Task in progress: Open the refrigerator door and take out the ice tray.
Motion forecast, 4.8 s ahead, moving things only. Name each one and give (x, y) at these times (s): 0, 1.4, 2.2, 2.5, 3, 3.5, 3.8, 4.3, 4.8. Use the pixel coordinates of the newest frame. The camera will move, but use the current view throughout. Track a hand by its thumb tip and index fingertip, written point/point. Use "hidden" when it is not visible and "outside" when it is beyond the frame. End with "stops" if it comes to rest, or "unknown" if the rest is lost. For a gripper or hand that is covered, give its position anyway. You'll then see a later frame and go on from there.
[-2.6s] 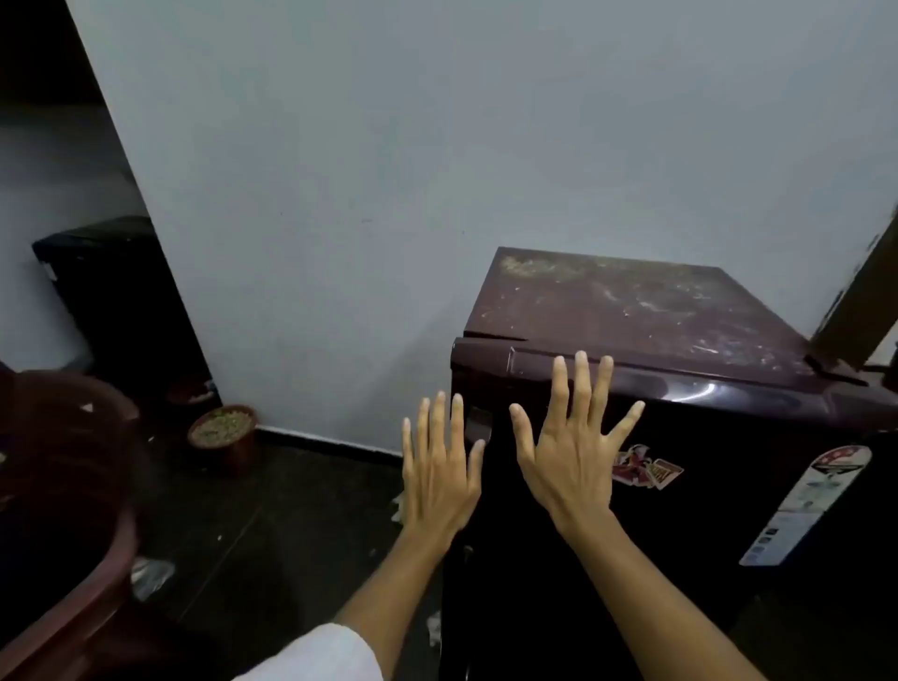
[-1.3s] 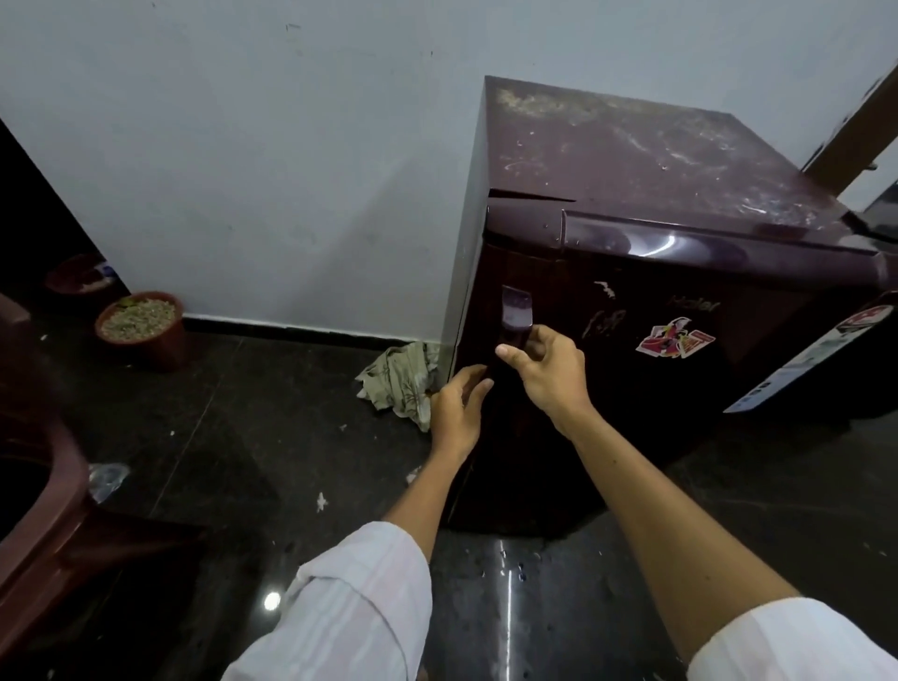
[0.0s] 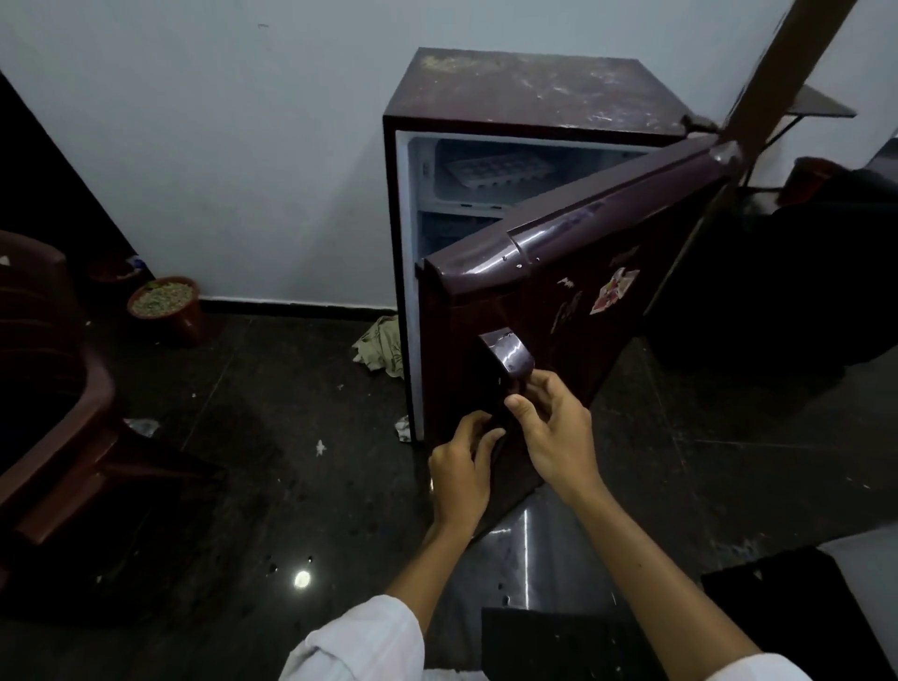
maroon refrigerator door: (568, 323) (657, 385) (681, 384) (691, 385) (762, 409) stops
left hand: (497, 426)/(487, 411) (716, 570)/(743, 549) (866, 611)/outside (829, 578)/(868, 533) (610, 431)/(621, 391) (483, 299)/(484, 266) (472, 242)/(468, 215) (481, 184)/(471, 167) (475, 180)/(468, 175)
right hand: (508, 396)/(512, 374) (793, 576)/(868, 575) outside outside (627, 434)/(670, 412) (516, 315)/(542, 284) (511, 253)/(531, 222) (521, 195)/(527, 173) (517, 181)/(520, 167)

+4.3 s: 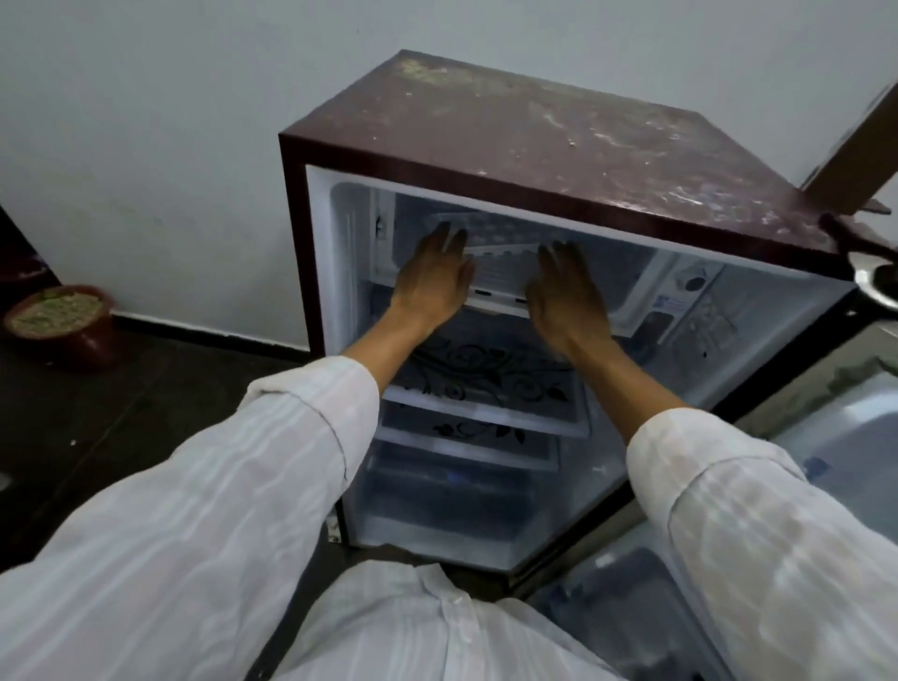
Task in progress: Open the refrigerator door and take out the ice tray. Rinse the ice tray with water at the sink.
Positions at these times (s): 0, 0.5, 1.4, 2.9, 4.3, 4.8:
white plastic ice tray: (498, 234) (491, 234) (485, 260) (406, 470) outside hidden
left hand: (469, 260)/(459, 229) (464, 247)/(454, 236) (448, 281)/(440, 271) (289, 533)/(289, 517) unknown
right hand: (531, 284)/(544, 251) (527, 256)/(533, 235) (545, 266)/(562, 248) (486, 456)/(488, 426) outside unknown

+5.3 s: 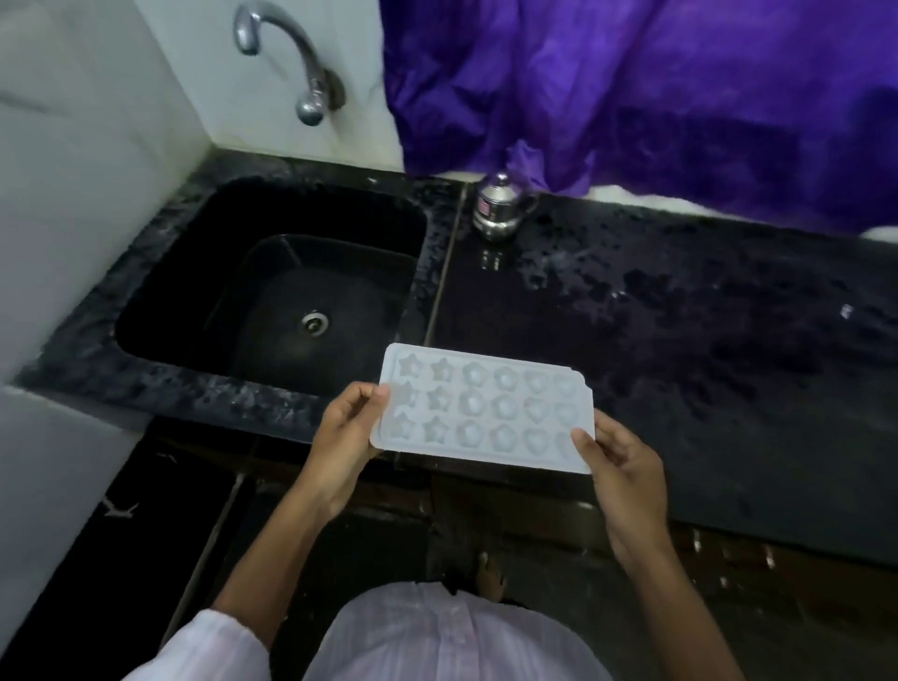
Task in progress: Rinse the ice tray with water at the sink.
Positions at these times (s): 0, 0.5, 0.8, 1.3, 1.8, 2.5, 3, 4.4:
white plastic ice tray: (485, 407) (351, 327) (252, 261) (205, 200) (208, 186) (215, 163) stops
chrome tap knob: (310, 108) (310, 108) (310, 108) (304, 108) (295, 102) (284, 95) (220, 52) (220, 52)
left hand: (385, 390)/(396, 407) (258, 342)/(266, 329) (160, 279)/(168, 268) (115, 210)/(127, 204) (127, 194)/(138, 188) (138, 170)/(144, 162) (145, 170)/(154, 167) (148, 166)/(155, 161)
right hand: (573, 433)/(576, 407) (431, 303)/(423, 287) (346, 154)/(338, 162) (302, 93)/(314, 114) (298, 97)/(315, 112) (301, 96)/(319, 115) (296, 87)/(300, 95) (269, 112)/(281, 112)

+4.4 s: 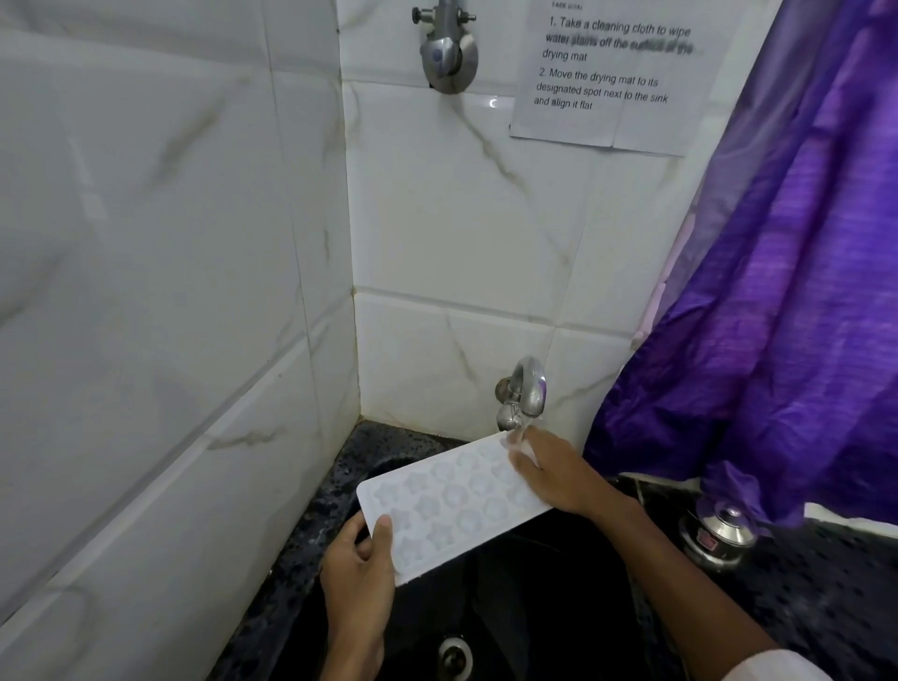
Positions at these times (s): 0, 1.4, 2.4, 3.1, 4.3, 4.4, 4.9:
white plastic ice tray: (456, 506) (441, 489) (442, 474) (442, 488) (453, 523) stops
left hand: (385, 519)/(386, 505) (372, 504)/(378, 491) (370, 490)/(380, 479) (366, 501)/(377, 490) (375, 531)/(376, 526) (378, 526)/(378, 521) (377, 522)/(378, 518)
right hand: (512, 450)/(509, 440) (502, 465)/(502, 447) (503, 472)/(518, 455) (526, 448)/(525, 463) (514, 454)/(503, 480) (518, 470)/(505, 486) (510, 414)/(515, 422)

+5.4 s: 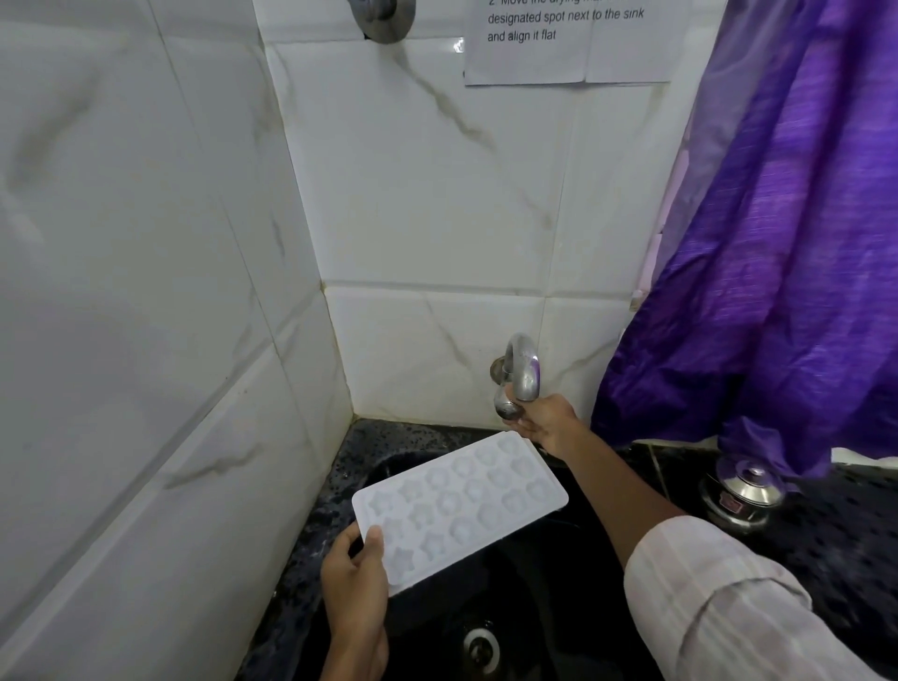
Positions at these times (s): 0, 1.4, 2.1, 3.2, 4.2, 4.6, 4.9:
white plastic ice tray: (459, 510) (464, 511) (467, 510) (469, 523) (507, 585) (492, 555) (479, 519)
left hand: (374, 526)/(378, 519) (378, 528)/(383, 521) (379, 529)/(385, 521) (381, 545)/(378, 557) (403, 612)/(399, 582) (394, 553)/(401, 538) (395, 522)/(405, 508)
right hand: (505, 395)/(516, 406) (504, 392)/(519, 403) (504, 396)/(516, 405) (566, 506)/(567, 496) (608, 558)/(611, 548) (577, 499)/(577, 493) (566, 476)/(567, 459)

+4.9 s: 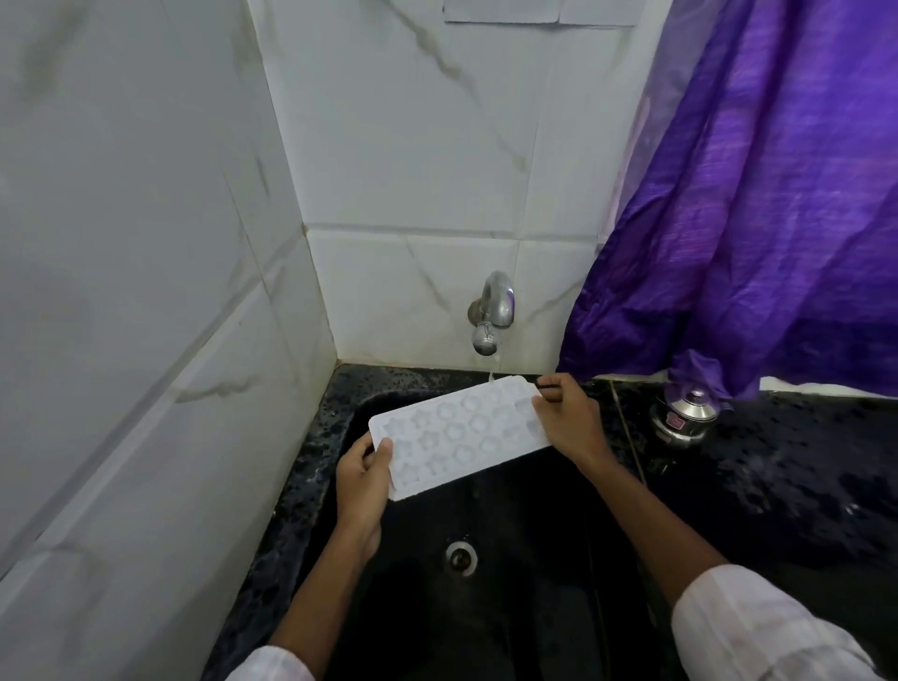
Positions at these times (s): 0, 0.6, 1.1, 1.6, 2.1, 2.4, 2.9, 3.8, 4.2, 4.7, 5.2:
white plastic ice tray: (460, 435) (456, 430) (452, 424) (441, 394) (451, 396) (451, 400) (448, 401) (443, 390) (441, 392) stops
left hand: (385, 440)/(394, 428) (387, 427)/(397, 418) (383, 423)/(390, 410) (371, 399)/(381, 388) (380, 400)/(388, 388) (381, 404)/(387, 392) (377, 404)/(382, 393) (370, 399)/(375, 387) (370, 398)/(375, 387) (370, 396)/(376, 384) (372, 405)/(378, 392)
right hand: (537, 397)/(537, 384) (500, 396)/(488, 391) (491, 388)/(488, 385) (507, 374)/(497, 372) (495, 384)/(488, 379) (498, 379)/(489, 382) (496, 377)/(490, 385) (495, 379)/(496, 394) (493, 387)/(487, 395) (495, 384)/(492, 395) (500, 388)/(500, 396)

